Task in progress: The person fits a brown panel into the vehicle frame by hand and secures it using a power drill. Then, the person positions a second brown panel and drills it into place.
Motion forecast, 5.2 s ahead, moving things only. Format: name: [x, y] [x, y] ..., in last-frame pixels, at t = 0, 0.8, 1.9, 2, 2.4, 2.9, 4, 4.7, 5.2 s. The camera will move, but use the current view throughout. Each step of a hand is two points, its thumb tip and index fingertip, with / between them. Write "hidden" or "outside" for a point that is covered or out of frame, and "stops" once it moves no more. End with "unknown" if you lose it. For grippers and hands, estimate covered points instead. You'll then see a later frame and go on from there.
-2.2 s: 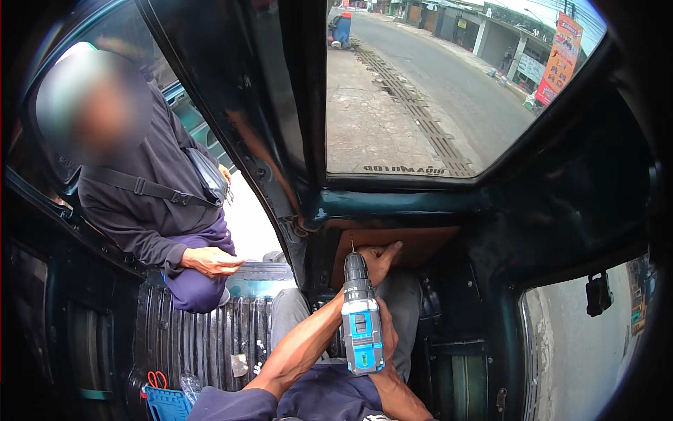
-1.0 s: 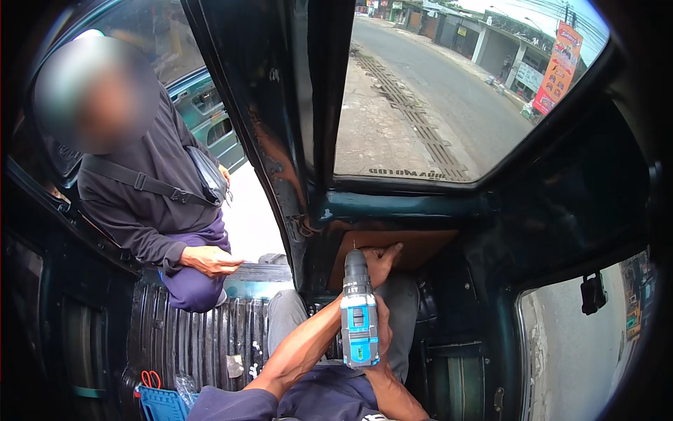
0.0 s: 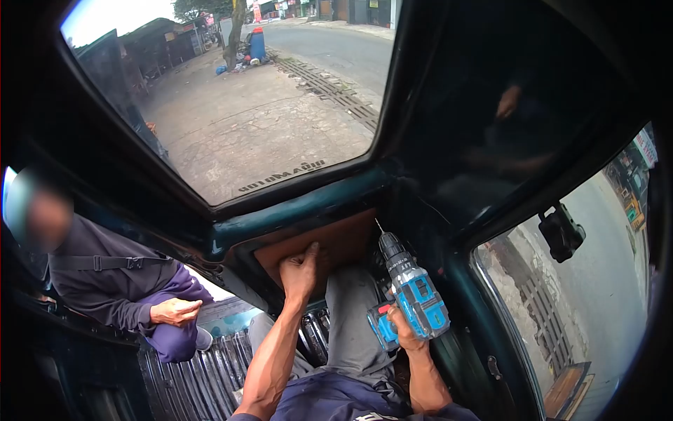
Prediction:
blue cordless power drill: [415, 295] [412, 286] [410, 283] [410, 283] [423, 304] [407, 330] [377, 321] [374, 321] [371, 320]
left hand: [316, 244]/[323, 255] [314, 244]/[322, 253] [315, 243]/[322, 254] [313, 243]/[322, 254] [313, 243]/[319, 254] [318, 243]/[324, 253] [325, 279]/[347, 264] stops
right hand: [393, 311]/[392, 310] [385, 303]/[390, 304] [391, 293]/[392, 301] [388, 296]/[391, 302] [398, 321]/[397, 317] [392, 342]/[391, 330] [364, 327]/[362, 318] [360, 326]/[358, 320] [358, 323]/[357, 318]

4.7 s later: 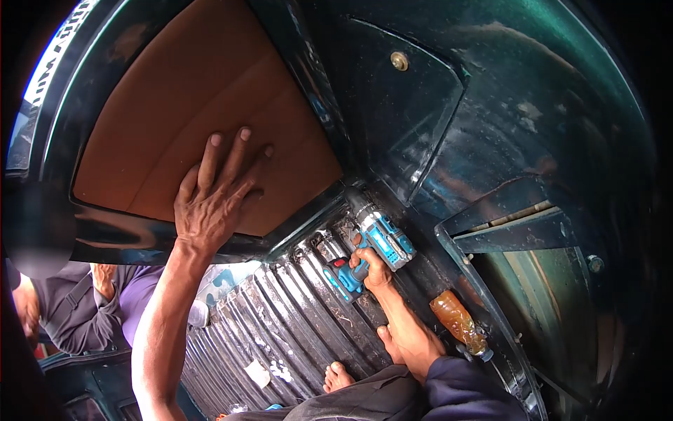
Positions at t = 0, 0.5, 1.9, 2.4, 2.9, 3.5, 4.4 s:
blue cordless power drill: [381, 240] [376, 239] [316, 295] [300, 297] [297, 293] [298, 290] [310, 304]
brown padded panel: [208, 135] [209, 136] [222, 142] stops
left hand: [255, 195]/[269, 155] [257, 195]/[270, 157] [252, 191]/[268, 155] [250, 190]/[268, 156] [248, 187]/[267, 154] [248, 185]/[269, 154] [243, 184]/[266, 153]
right hand: [359, 252]/[356, 242] [355, 249]/[353, 240] [317, 310]/[314, 265] [307, 297]/[298, 266] [310, 287]/[293, 263] [309, 281]/[292, 260] [323, 297]/[306, 276]

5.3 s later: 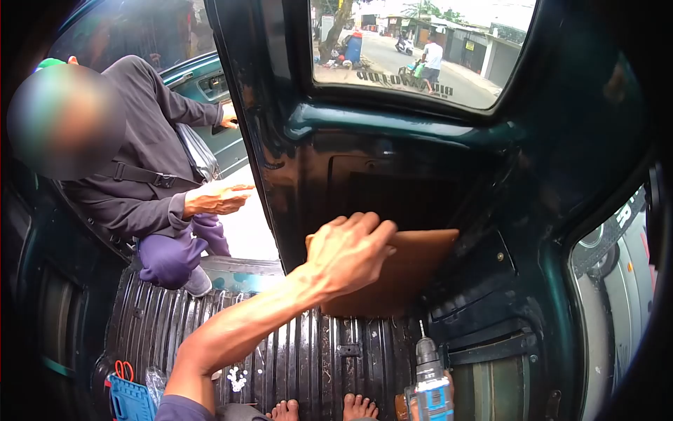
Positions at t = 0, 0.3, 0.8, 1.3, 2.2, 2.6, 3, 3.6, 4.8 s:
blue cordless power drill: [432, 392] [449, 366] [371, 303] [353, 278] [350, 273] [352, 272] [352, 273] [350, 273] [363, 320]
brown padded panel: [384, 269] [347, 312] [217, 278] stops
left hand: [390, 251]/[386, 235] [362, 254]/[364, 238] [348, 198]/[381, 221] [350, 180]/[363, 199] unknown
right hand: [392, 370]/[432, 336] [405, 366]/[451, 325] [339, 367]/[400, 272] [314, 309]/[379, 246] [320, 296]/[378, 238] [320, 294]/[378, 235] [324, 292]/[377, 237] [330, 288]/[374, 239] [366, 321]/[401, 286]

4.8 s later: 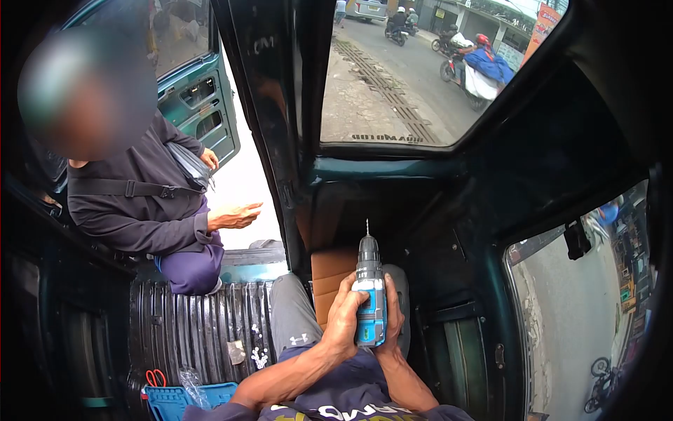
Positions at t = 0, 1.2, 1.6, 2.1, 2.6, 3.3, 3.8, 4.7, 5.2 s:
blue cordless power drill: [369, 301] [371, 313] [361, 305] [355, 281] stops
left hand: [363, 292]/[364, 272] [335, 263]/[355, 267] [356, 249]/[370, 259] [346, 219]/[361, 231] [346, 217]/[361, 231] [344, 214]/[359, 228] [345, 214]/[359, 228] [343, 213]/[359, 229] [338, 212]/[359, 229]
right hand: [369, 300]/[390, 278] [362, 318]/[387, 291] [351, 314]/[379, 283] [341, 291]/[372, 256] [342, 285]/[370, 252] [343, 280]/[369, 250] stops

